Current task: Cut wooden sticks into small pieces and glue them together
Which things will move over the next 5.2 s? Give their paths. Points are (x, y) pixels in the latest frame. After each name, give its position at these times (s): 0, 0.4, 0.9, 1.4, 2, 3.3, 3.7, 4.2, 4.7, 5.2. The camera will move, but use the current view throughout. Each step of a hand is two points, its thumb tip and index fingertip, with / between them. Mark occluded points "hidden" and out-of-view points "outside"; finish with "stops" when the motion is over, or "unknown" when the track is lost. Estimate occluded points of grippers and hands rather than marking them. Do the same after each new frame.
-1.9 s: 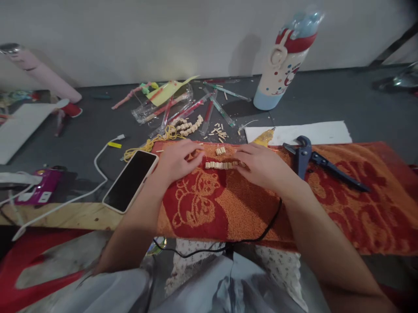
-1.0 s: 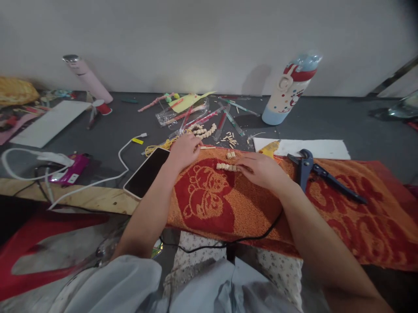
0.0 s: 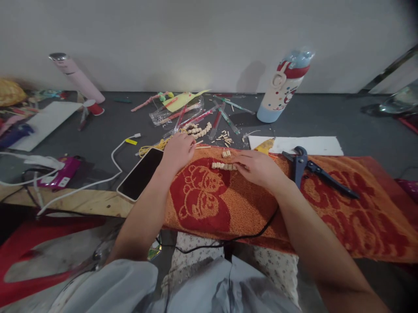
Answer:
short thin wooden stick: hidden (203, 145) (208, 156) (207, 170) (214, 176) (224, 174) stops
left hand: (195, 145)/(194, 148) (201, 150)/(197, 152) (207, 158)/(203, 161) (208, 167)/(205, 172) (216, 174)/(212, 179) (226, 170)/(223, 175) stops
right hand: (237, 163)/(230, 165) (238, 162)/(231, 165) (240, 161)/(235, 165) (239, 160)/(238, 165) (248, 152)/(242, 154) (243, 156)/(235, 158) (237, 163)/(226, 164) stops

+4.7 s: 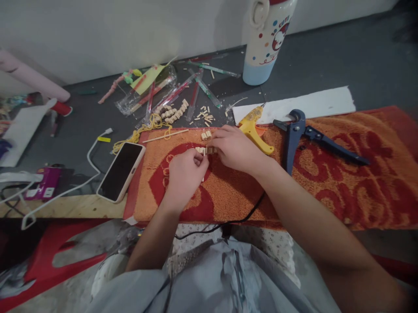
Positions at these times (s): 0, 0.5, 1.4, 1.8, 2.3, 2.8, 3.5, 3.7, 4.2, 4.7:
short thin wooden stick: (204, 160) (204, 160) (204, 156) (204, 154) (203, 150) (198, 155) (177, 133) (178, 125) (182, 134) (181, 133)
left hand: (203, 158)/(202, 163) (203, 158)/(203, 163) (204, 161)/(203, 164) (204, 157)/(202, 158) (202, 156)/(202, 154) (199, 155)/(199, 153) (177, 134)/(176, 135) (179, 126)/(178, 128) (185, 135)/(183, 136) (182, 133)/(180, 136)
right hand: (218, 148)/(207, 150) (217, 147)/(206, 149) (214, 148)/(204, 151) (213, 150)/(206, 154) (213, 149)/(210, 155) (223, 138)/(209, 139) (248, 118)/(234, 120) (258, 115)/(256, 117) (240, 143)/(258, 136) (249, 129)/(260, 131)

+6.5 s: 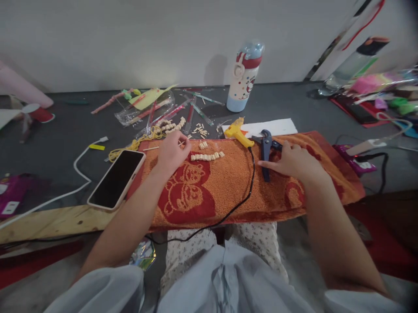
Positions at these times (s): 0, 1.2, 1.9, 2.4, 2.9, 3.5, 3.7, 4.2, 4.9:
dark blue pipe cutter: (272, 150) (280, 137) (209, 131) (212, 135) (227, 124) (234, 119) stops
short thin wooden stick: (184, 140) (182, 138) (164, 131) (176, 137) (185, 161) (187, 162) (188, 161) (189, 163) (190, 165)
left hand: (186, 142)/(184, 143) (184, 139)/(182, 140) (170, 129)/(166, 134) (177, 137)/(176, 138) (185, 162)/(185, 164) (186, 161)/(187, 163) (187, 161)/(188, 162) (188, 161)/(189, 163) (191, 163)/(190, 162)
right hand: (257, 161)/(283, 144) (276, 144)/(266, 142) (220, 140)/(207, 143) (220, 149)/(209, 145) (230, 131)/(226, 137) (233, 129)/(229, 136) (235, 127)/(230, 134) (233, 126)/(227, 134) (231, 129)/(227, 135)

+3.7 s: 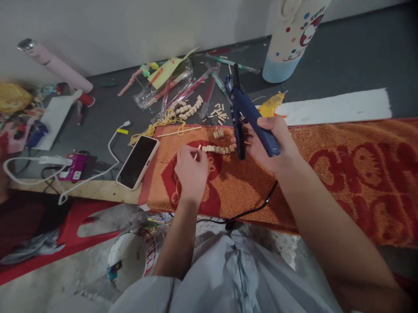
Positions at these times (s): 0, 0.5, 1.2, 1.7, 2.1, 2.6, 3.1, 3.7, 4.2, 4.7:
dark blue pipe cutter: (247, 111) (245, 113) (245, 114) (243, 114) (242, 116) (241, 117) (240, 118) (240, 119) (221, 140) (212, 143)
short thin wooden stick: (197, 152) (198, 154) (200, 157) (201, 157) (202, 156) (203, 157) (202, 157) (199, 149) (176, 109) (182, 113)
left hand: (197, 152)/(198, 153) (198, 152)/(199, 154) (200, 155)/(200, 153) (201, 155)/(200, 158) (203, 154)/(202, 157) (202, 155)/(202, 158) (202, 155)/(201, 156) (200, 151)/(198, 152) (180, 109)/(178, 111) (186, 119)/(184, 119)
right hand: (254, 119)/(247, 126) (250, 118)/(244, 126) (248, 121)/(243, 128) (244, 119)/(243, 129) (242, 125)/(243, 131) (241, 125)/(242, 132) (239, 123)/(240, 132) (243, 129)/(240, 134) (221, 155)/(216, 126) (214, 165)/(212, 128)

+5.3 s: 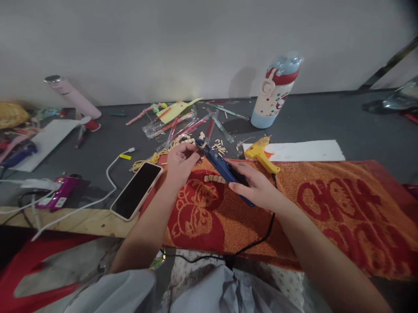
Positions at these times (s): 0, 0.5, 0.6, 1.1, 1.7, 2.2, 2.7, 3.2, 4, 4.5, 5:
dark blue pipe cutter: (222, 169) (221, 167) (221, 167) (222, 164) (218, 161) (218, 163) (218, 161) (228, 156) (225, 162) stops
short thin wooden stick: (197, 150) (197, 149) (197, 150) (203, 144) (206, 140) (206, 140) (208, 138) (211, 136) (204, 148) stops
left hand: (205, 151)/(197, 153) (206, 152)/(195, 153) (206, 152)/(195, 153) (201, 148)/(191, 152) (231, 167)/(226, 162) (231, 169)/(224, 162) (230, 165)/(223, 160) (203, 147)/(199, 140) (199, 156)/(202, 163) stops
right hand: (227, 183)/(222, 163) (227, 183)/(220, 168) (227, 182)/(220, 171) (228, 176)/(220, 164) (223, 178)/(217, 161) (223, 180)/(215, 165) unknown

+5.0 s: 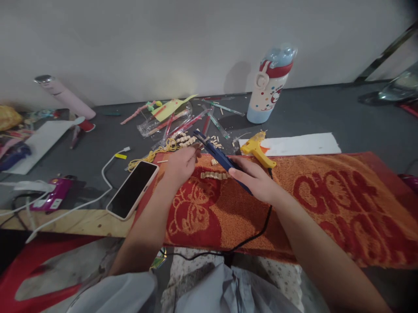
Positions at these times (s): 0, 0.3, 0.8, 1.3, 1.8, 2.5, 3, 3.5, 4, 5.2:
dark blue pipe cutter: (220, 157) (220, 157) (221, 151) (213, 153) (210, 154) (212, 156) (223, 152) (218, 162) (219, 163) (215, 166)
short thin wooden stick: (199, 145) (199, 145) (208, 133) (204, 132) (201, 135) (201, 135) (209, 133) (199, 142) (199, 143) (191, 148)
left hand: (193, 155)/(198, 161) (194, 154)/(197, 162) (207, 152)/(203, 151) (225, 164)/(224, 148) (223, 163)/(217, 148) (221, 159)/(219, 152) (204, 147)/(202, 147) (196, 147)/(199, 154) (195, 147)/(199, 147) (192, 154)/(195, 145)
right hand: (227, 168)/(220, 161) (227, 168)/(221, 165) (228, 163)/(222, 162) (222, 170)/(212, 160) (220, 171)/(211, 163) (215, 174)/(211, 159) (224, 166)/(220, 161) (220, 174)/(214, 163) (218, 176)/(213, 169) (222, 188)/(217, 167)

